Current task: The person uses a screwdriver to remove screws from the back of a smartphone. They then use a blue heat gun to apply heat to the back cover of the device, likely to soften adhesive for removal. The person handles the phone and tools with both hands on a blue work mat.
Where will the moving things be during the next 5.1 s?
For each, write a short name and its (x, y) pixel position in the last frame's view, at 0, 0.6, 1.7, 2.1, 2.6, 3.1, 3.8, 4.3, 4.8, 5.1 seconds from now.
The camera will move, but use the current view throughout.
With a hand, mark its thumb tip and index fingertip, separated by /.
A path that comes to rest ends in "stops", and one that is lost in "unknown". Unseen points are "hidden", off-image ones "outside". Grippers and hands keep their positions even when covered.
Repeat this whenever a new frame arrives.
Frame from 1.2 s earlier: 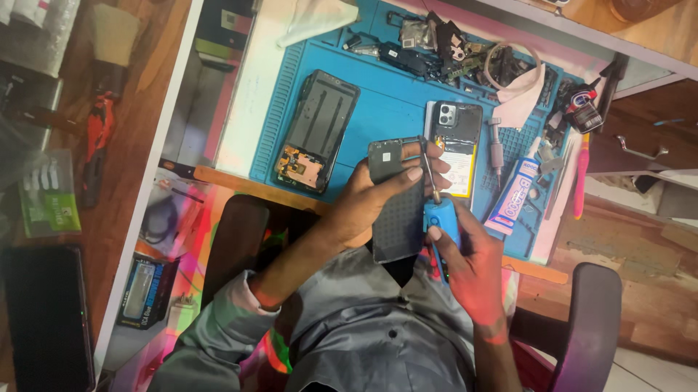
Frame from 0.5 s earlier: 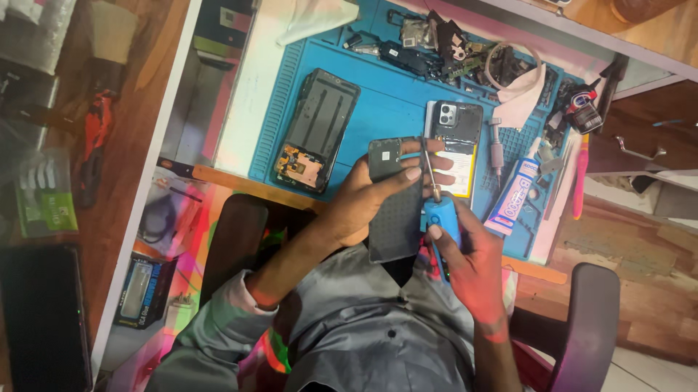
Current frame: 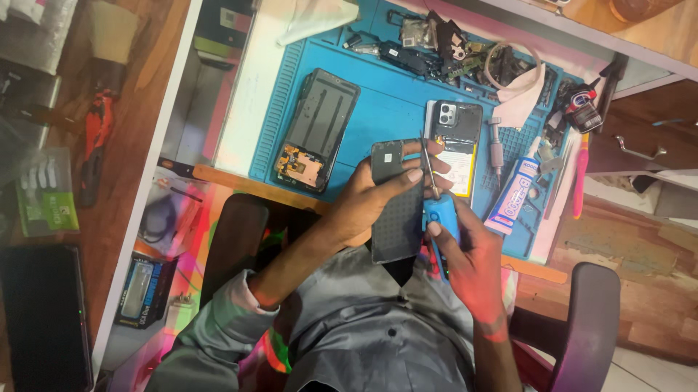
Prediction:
black phone back cover: (397, 201) (399, 202) (398, 201) (385, 211) (386, 220) (384, 224) (385, 227) (384, 229) (388, 220) (393, 226)
blue rotary tool with metal tip: (441, 219) (441, 218) (432, 226) (487, 227) (494, 243) (501, 240) (503, 238) (523, 230) (502, 238) (496, 238)
left hand: (420, 173)/(436, 147) (420, 173)/(437, 147) (415, 171)/(429, 144) (415, 189)/(435, 143) (417, 203)/(449, 179) (414, 205)/(444, 181) (415, 208)/(448, 184) (413, 209)/(452, 187) (421, 175)/(449, 174) (421, 174)/(453, 177)
right hand: (433, 223)/(434, 193) (433, 222)/(434, 196) (422, 231)/(431, 201) (472, 235)/(486, 203) (486, 267)/(489, 216) (490, 261)/(492, 213) (488, 262)/(492, 207) (514, 263)/(513, 198) (487, 257)/(490, 208) (480, 255)/(486, 209)

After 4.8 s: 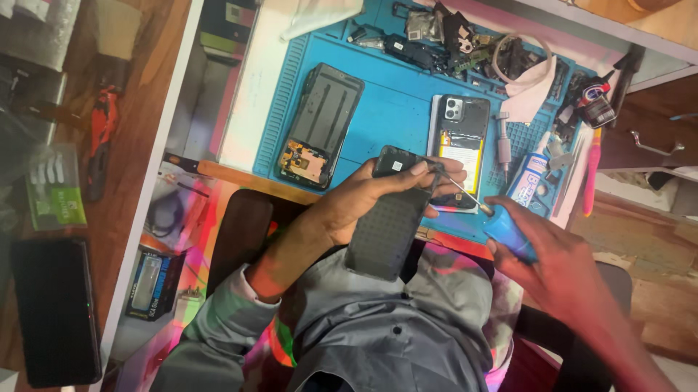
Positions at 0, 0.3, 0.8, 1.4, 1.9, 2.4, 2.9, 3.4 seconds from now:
blue rotary tool with metal tip: (508, 232) (501, 233) (495, 237) (498, 235) (454, 244) (452, 245) (445, 245) (444, 240)
left hand: (424, 168)/(454, 167) (425, 167)/(458, 170) (428, 173)/(451, 170) (430, 172)/(453, 162) (430, 173)/(453, 160) (430, 176)/(445, 166) (428, 173)/(441, 161) (427, 176)/(438, 162)
right hand: (492, 252)/(496, 202) (485, 249)/(492, 203) (481, 253)/(486, 209) (480, 249)/(486, 210) (443, 253)/(452, 208) (443, 255)/(448, 217) (432, 253)/(439, 218) (435, 245)/(450, 212)

